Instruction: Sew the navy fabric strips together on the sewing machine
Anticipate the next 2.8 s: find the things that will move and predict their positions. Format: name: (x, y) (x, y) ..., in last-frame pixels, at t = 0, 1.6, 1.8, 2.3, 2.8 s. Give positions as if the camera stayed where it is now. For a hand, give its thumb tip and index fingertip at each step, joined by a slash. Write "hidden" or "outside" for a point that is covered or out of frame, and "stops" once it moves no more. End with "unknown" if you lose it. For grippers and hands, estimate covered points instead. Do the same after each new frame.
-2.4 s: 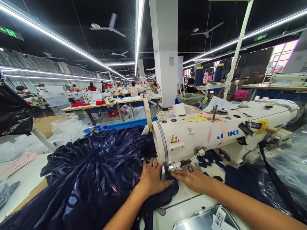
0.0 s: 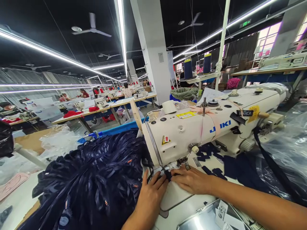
navy fabric piece with straps: (161, 178) (153, 183) stops
left hand: (159, 192)/(170, 183) (158, 179)/(162, 172) (158, 177)/(163, 172) (157, 176)/(163, 172) (157, 176)/(162, 175)

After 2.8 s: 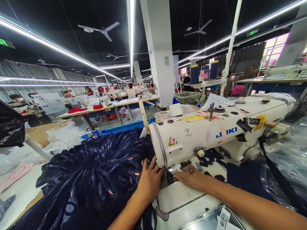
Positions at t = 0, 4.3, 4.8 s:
navy fabric piece with straps: hidden (155, 215) outside
left hand: (159, 177)/(163, 176) (164, 211)/outside (113, 220)/outside

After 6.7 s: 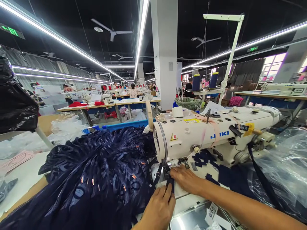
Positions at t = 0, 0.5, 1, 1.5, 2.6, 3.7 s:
navy fabric piece with straps: (168, 182) (167, 181) (168, 181) (166, 176) (166, 174) (162, 174)
left hand: (171, 204)/(173, 196) (170, 207)/(172, 198) (165, 201)/(173, 193) (167, 192)/(173, 187) (164, 188)/(171, 182) (161, 189)/(167, 181)
right hand: (175, 176)/(173, 178) (172, 177)/(172, 181) (176, 182)/(170, 183) (177, 175)/(169, 175) (176, 174)/(169, 173) (175, 181)/(170, 180)

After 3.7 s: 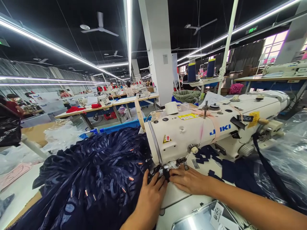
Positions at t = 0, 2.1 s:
navy fabric piece with straps: (162, 176) (150, 184)
left hand: (162, 192)/(168, 183) (156, 176)/(160, 172)
right hand: (175, 183)/(170, 182) (173, 171)/(168, 173)

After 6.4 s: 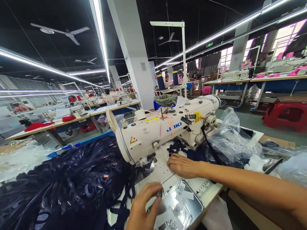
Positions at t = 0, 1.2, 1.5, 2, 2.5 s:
small metal bobbin case: (160, 192) (154, 172) (154, 170) (155, 170) (153, 171)
left hand: (161, 194)/(162, 186) (153, 172)/(151, 171) (153, 172)/(152, 169) (154, 173)/(153, 171) (153, 174)/(152, 173)
right hand: (173, 168)/(172, 172) (157, 173)/(160, 174) (155, 165)/(155, 177) (155, 170)/(151, 173) (159, 172)/(156, 169)

